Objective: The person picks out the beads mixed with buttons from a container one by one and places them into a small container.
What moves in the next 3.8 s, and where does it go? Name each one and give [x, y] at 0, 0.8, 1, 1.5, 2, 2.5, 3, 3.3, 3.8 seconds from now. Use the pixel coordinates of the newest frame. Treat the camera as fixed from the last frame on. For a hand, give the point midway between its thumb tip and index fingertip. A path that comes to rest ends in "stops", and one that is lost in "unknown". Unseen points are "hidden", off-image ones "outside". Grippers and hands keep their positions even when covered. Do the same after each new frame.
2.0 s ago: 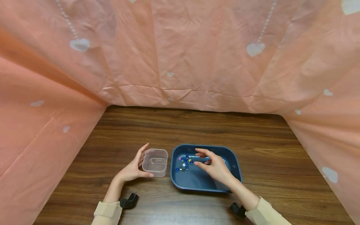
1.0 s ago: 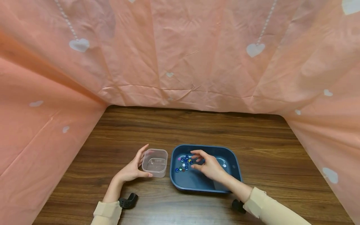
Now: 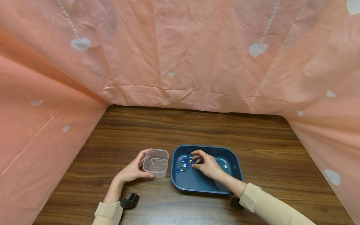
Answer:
dark blue glass bead: [193, 162] [193, 162] [193, 162] [193, 162] [194, 162] [194, 159] [195, 157] [196, 156] [197, 154]

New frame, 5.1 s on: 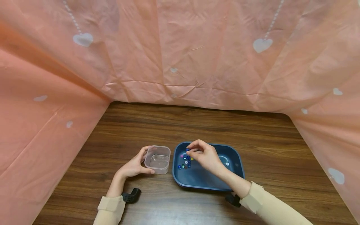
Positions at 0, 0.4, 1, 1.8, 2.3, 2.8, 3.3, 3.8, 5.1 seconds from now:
dark blue glass bead: [187, 149] [183, 149] [180, 150] [172, 150] [168, 150] [164, 149] [162, 150] [161, 150] [151, 162]
right hand: [191, 151] [186, 150] [182, 151] [176, 151] [171, 150] [167, 150] [165, 150] [165, 149] [168, 147]

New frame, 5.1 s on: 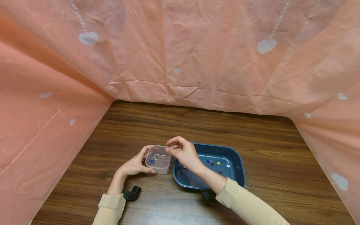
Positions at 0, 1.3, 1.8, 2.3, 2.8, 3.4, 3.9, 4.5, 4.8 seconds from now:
right hand: [170, 147] [175, 145] [177, 144] [179, 145] [182, 145] [185, 147] [187, 148] [189, 150] [190, 151]

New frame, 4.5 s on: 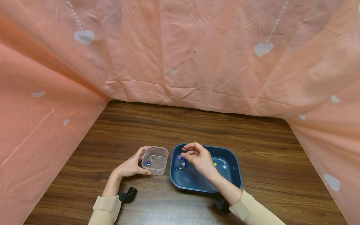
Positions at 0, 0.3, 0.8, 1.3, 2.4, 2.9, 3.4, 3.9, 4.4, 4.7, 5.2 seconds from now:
right hand: [186, 151] [187, 152] [188, 153] [189, 156] [190, 160] [192, 162] [191, 164] [191, 165] [189, 166] stops

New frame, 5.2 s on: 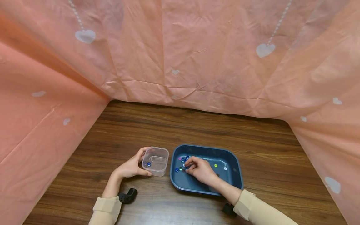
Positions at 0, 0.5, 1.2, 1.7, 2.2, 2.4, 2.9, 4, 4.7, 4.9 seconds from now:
light blue glass bead: [186, 168] [186, 168] [186, 168] [186, 168] [186, 168] [187, 167] [188, 165] [189, 160] [190, 155] [189, 155]
right hand: [189, 169] [190, 169] [190, 170] [189, 170] [189, 169] [189, 168] [190, 165] [192, 160] [193, 154] [192, 153]

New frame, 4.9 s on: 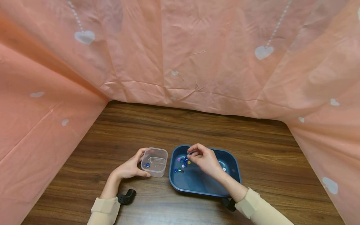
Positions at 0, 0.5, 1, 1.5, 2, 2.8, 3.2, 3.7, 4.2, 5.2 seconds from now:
light blue glass bead: [188, 156] [188, 156] [188, 155] [186, 154] [184, 152] [179, 149] [175, 148] [169, 146] [165, 144] [159, 144]
right hand: [191, 154] [190, 156] [190, 154] [188, 153] [186, 151] [181, 149] [177, 149] [171, 146] [167, 145] [161, 145]

